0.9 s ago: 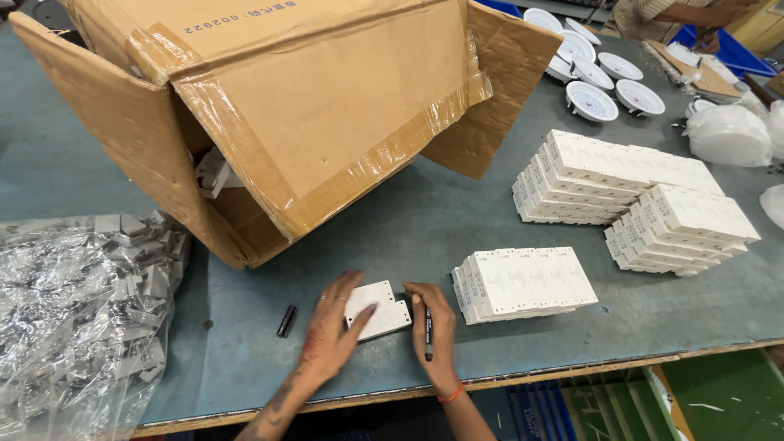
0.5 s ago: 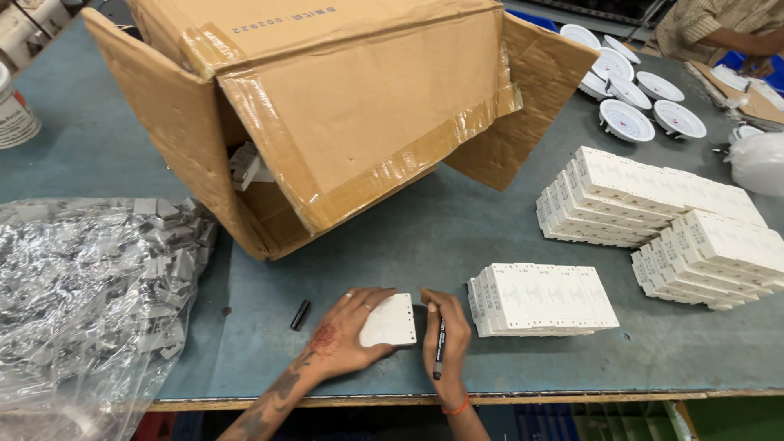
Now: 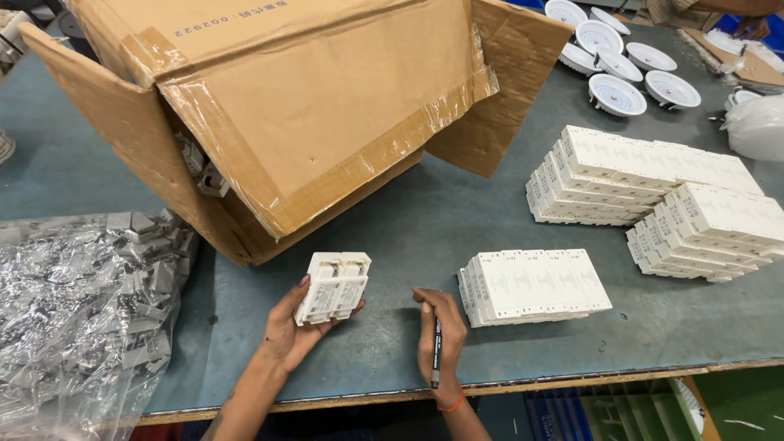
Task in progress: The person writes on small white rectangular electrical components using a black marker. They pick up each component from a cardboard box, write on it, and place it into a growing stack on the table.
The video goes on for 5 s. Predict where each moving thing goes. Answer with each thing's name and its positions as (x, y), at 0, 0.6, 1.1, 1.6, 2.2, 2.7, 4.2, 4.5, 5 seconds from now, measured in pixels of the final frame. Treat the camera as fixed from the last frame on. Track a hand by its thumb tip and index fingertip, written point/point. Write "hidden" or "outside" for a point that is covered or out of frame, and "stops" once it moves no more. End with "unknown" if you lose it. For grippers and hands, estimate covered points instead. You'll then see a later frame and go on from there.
pair of white rectangular components: (333, 288) (363, 334) stops
white rectangular component: hidden hidden hidden (342, 219) (370, 293) stops
left hand: (307, 282)/(340, 267) (365, 315)/(366, 267) (306, 179)/(293, 155) (331, 228)/(330, 207) (368, 282)/(371, 262) (288, 163)/(277, 148) (335, 183)/(323, 171) (315, 182)/(298, 170) (373, 200)/(348, 190)

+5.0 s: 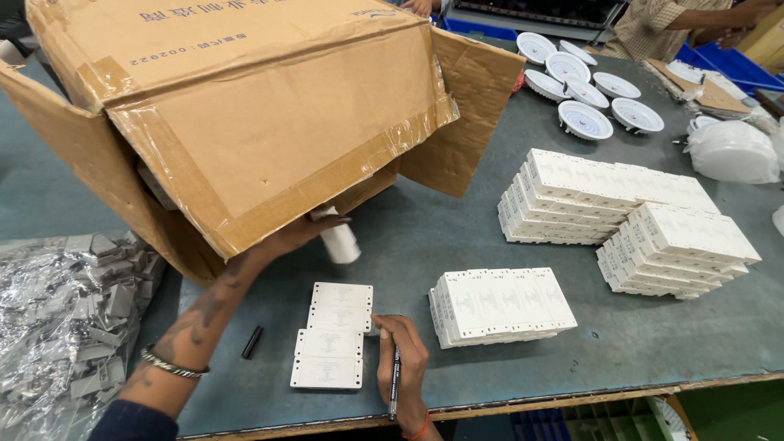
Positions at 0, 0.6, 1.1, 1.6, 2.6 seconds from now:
black marker: (394, 381) (399, 370) (386, 299) (380, 283) (412, 288)
pair of white rectangular components: (328, 359) (328, 359) (331, 360) (344, 361) (345, 370)
white rectangular component: (337, 236) (357, 274) (349, 272) (347, 273) (354, 280)
left hand: (344, 221)/(321, 211) (351, 254)/(345, 244) (305, 310)/(306, 279) (325, 325)/(309, 291) (301, 270)/(320, 253)
right hand: (387, 327)/(375, 317) (390, 323)/(379, 311) (380, 270)/(367, 255) (374, 272)/(349, 259) (392, 263)/(391, 249)

